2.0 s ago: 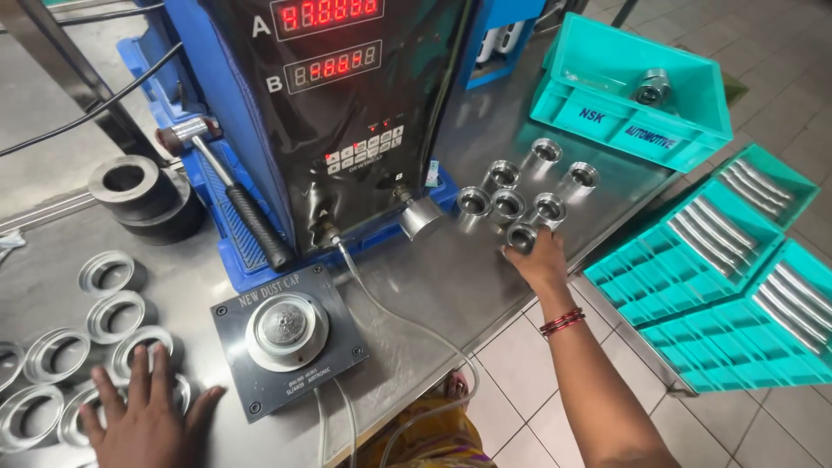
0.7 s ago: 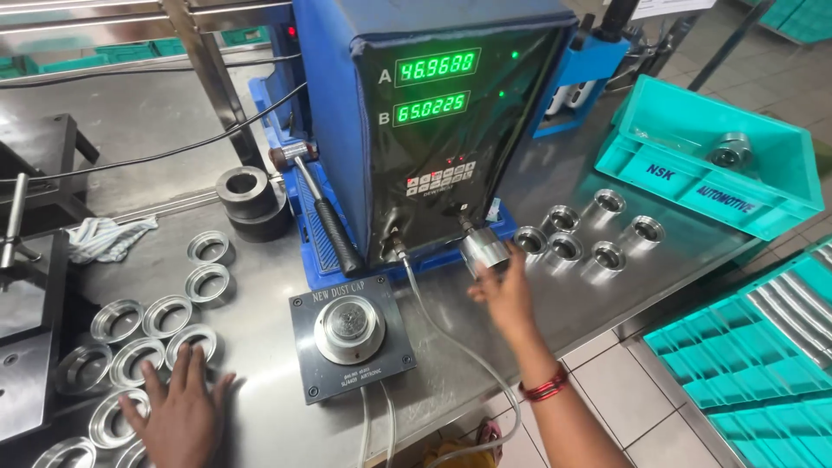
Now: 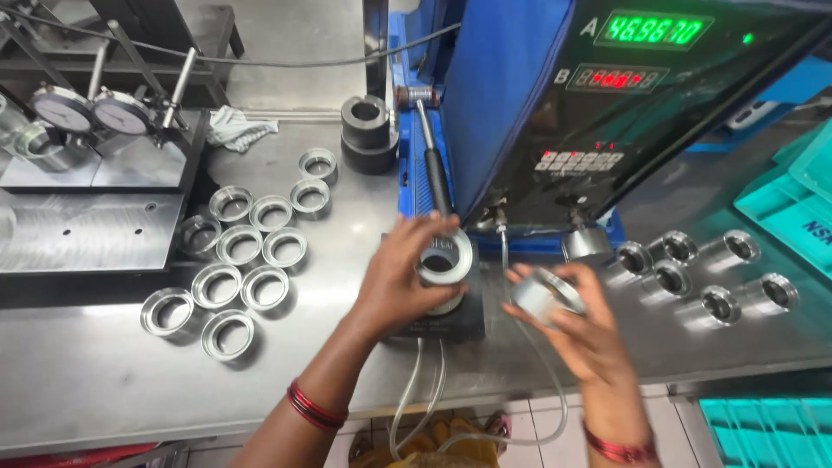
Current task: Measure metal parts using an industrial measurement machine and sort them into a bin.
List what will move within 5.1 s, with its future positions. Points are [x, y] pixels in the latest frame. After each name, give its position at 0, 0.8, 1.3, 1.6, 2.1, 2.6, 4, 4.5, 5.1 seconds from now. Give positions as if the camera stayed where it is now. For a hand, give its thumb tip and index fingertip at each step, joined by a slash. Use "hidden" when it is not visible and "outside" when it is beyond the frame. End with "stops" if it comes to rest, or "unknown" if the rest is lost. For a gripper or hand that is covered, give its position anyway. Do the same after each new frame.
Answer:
machined steel cap: [443, 256] [347, 262] [345, 216] stops
machined steel cap: [546, 296] [428, 276] [430, 274] [430, 274] [430, 274] [430, 274] [343, 288] [330, 250] [304, 237]
machined steel cap: [630, 260] [630, 260] [628, 303] [601, 289] [596, 256] [590, 255] [436, 270] [437, 277] [437, 277]
machined steel cap: [668, 278] [668, 278] [668, 278] [668, 278] [668, 278] [668, 278] [668, 278] [668, 278] [615, 305]
left hand: [456, 299]/[451, 230] [364, 289]/[344, 241] [324, 257]/[329, 241] [304, 270]/[315, 258] [266, 295]/[279, 277] [333, 278]/[342, 258] [366, 302]/[326, 250] [357, 267]/[330, 215] [335, 271]/[299, 236]
right hand: [551, 303]/[551, 269] [449, 305]/[481, 249] [609, 311]/[646, 288] [576, 301]/[616, 279] [570, 264]/[631, 256] [615, 263]/[586, 263] [423, 297]/[444, 240] [658, 296]/[694, 284] [591, 315]/[632, 301]

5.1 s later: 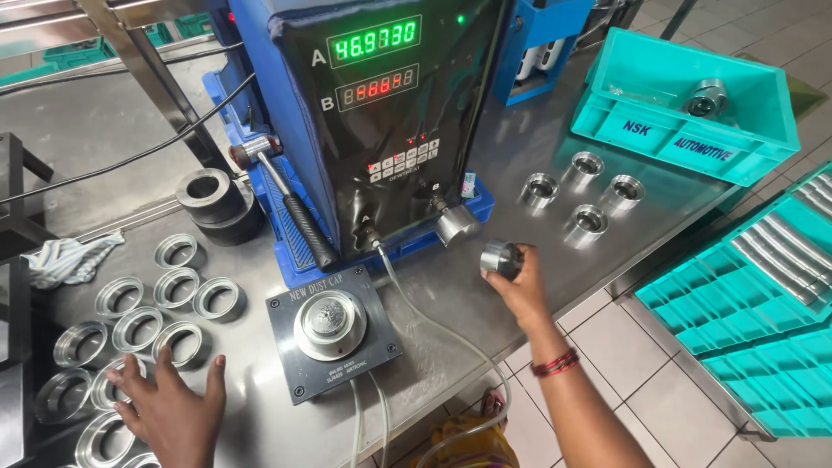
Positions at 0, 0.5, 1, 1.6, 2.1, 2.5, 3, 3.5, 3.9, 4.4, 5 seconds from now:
machined steel cap: [329, 320] [329, 320] [329, 320] [324, 313] [317, 319] [268, 288] [234, 394] [207, 368] stops
machined steel cap: [501, 260] [466, 232] [461, 229] [458, 231] [471, 263] [345, 306] [309, 322] [321, 321] stops
machined steel cap: [588, 222] [588, 222] [588, 222] [588, 222] [588, 222] [588, 222] [588, 222] [561, 237] [460, 240] stops
left hand: [222, 361]/[166, 346] [216, 379]/[185, 363] [218, 370]/[210, 357] [339, 344]/[290, 281] [327, 333]/[271, 278] [313, 325]/[235, 256] [265, 398]/[207, 365] [218, 369]/[205, 353] [214, 378]/[205, 365] [209, 387]/[201, 374] [357, 346]/[299, 277]
right hand: [483, 279]/[510, 252] [444, 255]/[487, 232] [479, 226]/[480, 232] [500, 235]/[478, 247] [467, 256]/[470, 248] [341, 342]/[337, 271] [348, 326]/[353, 264] [546, 239]/[578, 220] [445, 264]/[480, 235] [463, 239]/[488, 227] [499, 233]/[474, 255]

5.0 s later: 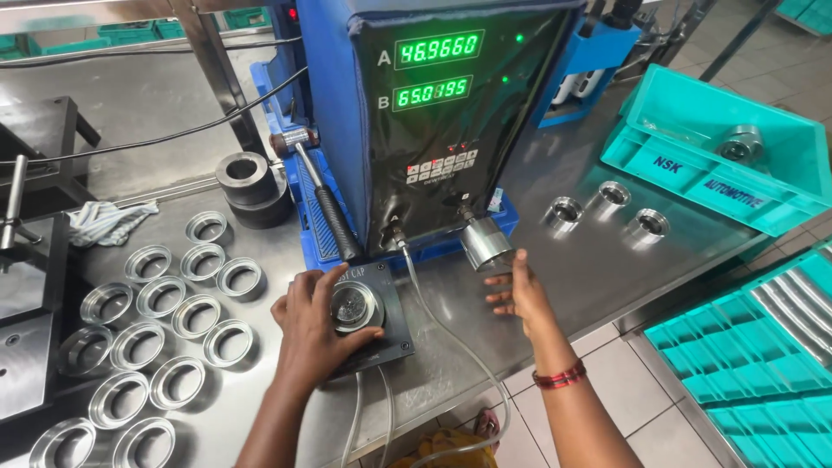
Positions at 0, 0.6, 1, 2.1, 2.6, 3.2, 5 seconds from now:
machined steel cap: [351, 307] [342, 303] [242, 311] hidden hidden [112, 457] [112, 457]
machined steel cap: [486, 244] [493, 293] [348, 298] [345, 309] [345, 309] [345, 309] [245, 437]
machined steel cap: [563, 213] [563, 213] [563, 213] [543, 277] [487, 247] [480, 243] [337, 307]
left hand: [377, 337]/[330, 263] [362, 332]/[322, 262] [290, 332]/[230, 271] [179, 401]/[151, 378] [221, 385]/[207, 371] [255, 367]/[241, 346] [270, 452]/[229, 406]
right hand: [524, 248]/[495, 267] [494, 276]/[476, 277] [333, 333]/[333, 266] [525, 283]/[556, 256] [465, 264]/[511, 244] [502, 243]/[511, 235] [335, 334]/[344, 273]

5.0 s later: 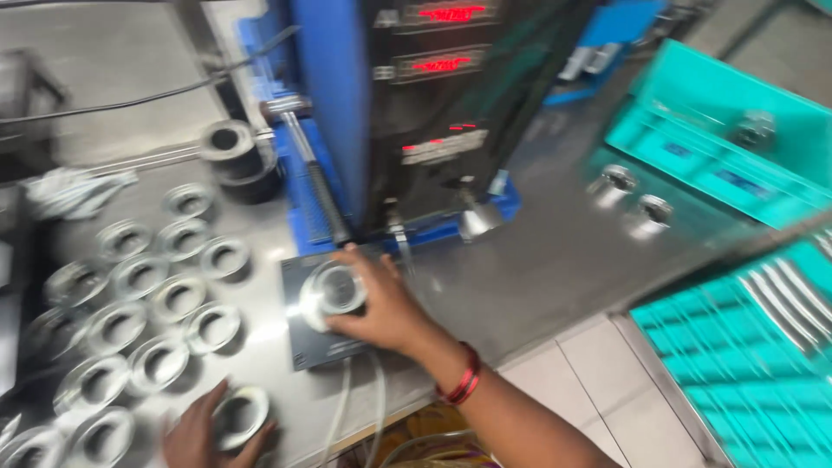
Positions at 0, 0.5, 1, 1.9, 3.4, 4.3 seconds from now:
machined steel cap: [239, 416] hidden hidden hidden [113, 445] [113, 445]
machined steel cap: [337, 290] [341, 285] [341, 285] [341, 285] [335, 288] [225, 413]
machined steel cap: [614, 182] [615, 176] [563, 256] [494, 229] [496, 256] [327, 289]
right hand: [334, 319]/[344, 255] [604, 175]/[622, 163] [543, 264]/[586, 241] [473, 247]/[518, 226] [497, 250]/[492, 250] [320, 319]/[335, 253]

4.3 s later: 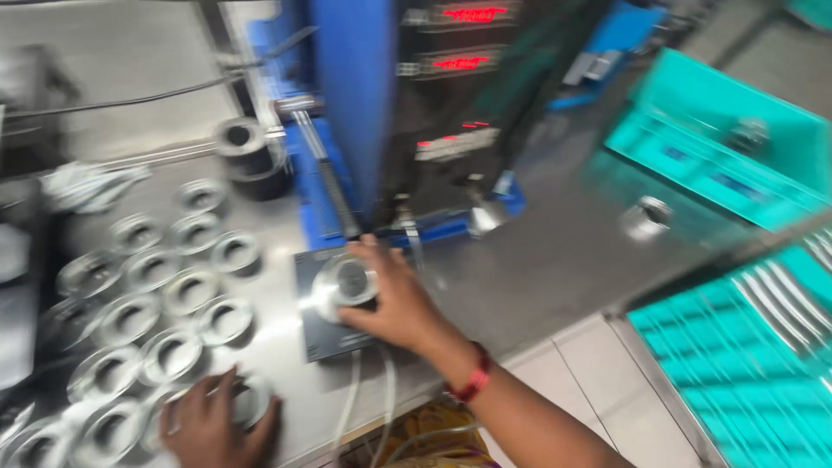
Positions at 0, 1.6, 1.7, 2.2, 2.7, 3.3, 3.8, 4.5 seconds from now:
machined steel cap: [244, 400] [211, 387] stops
machined steel cap: [348, 281] [362, 282] stops
machined steel cap: [647, 216] [546, 255] [533, 246] [513, 230] [507, 225] [506, 226] [506, 226] [520, 267]
left hand: [279, 401]/[237, 365] [210, 375]/[173, 363] [207, 374]/[165, 362] [201, 377]/[158, 360] [238, 356]/[221, 338] [303, 332]/[290, 306] [404, 302]/[355, 238] [392, 307]/[353, 226]
right hand: [345, 308]/[360, 244] [533, 265]/[548, 242] [510, 258]/[543, 231] [492, 245]/[536, 232] [490, 238]/[532, 213] [517, 229]/[514, 223] [543, 224]/[506, 240] [530, 250]/[513, 247]

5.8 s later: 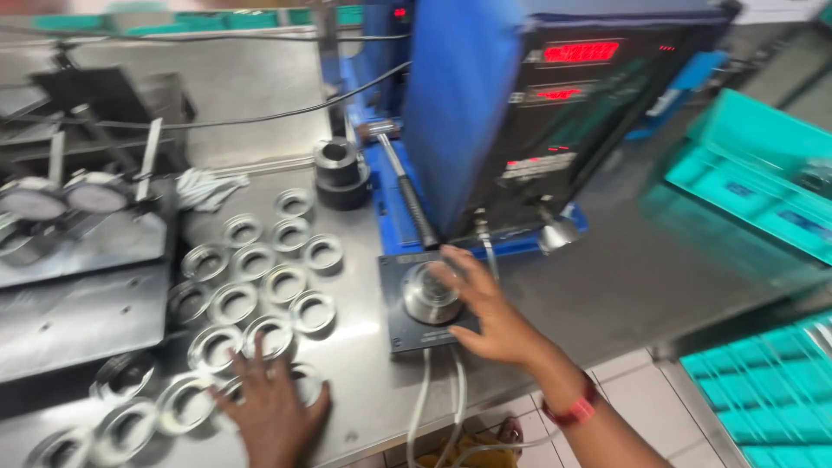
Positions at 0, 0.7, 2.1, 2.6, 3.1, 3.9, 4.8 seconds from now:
machined steel cap: [302, 386] [261, 387] [261, 387] [261, 387] [261, 387] hidden hidden
left hand: [327, 384]/[286, 351] [456, 326]/[406, 265] [327, 372]/[280, 385] unknown
right hand: [452, 323]/[444, 259] [528, 357]/[555, 382] [699, 237]/[696, 235] [574, 190]/[567, 171] [587, 169]/[592, 151] [664, 197]/[661, 192] outside

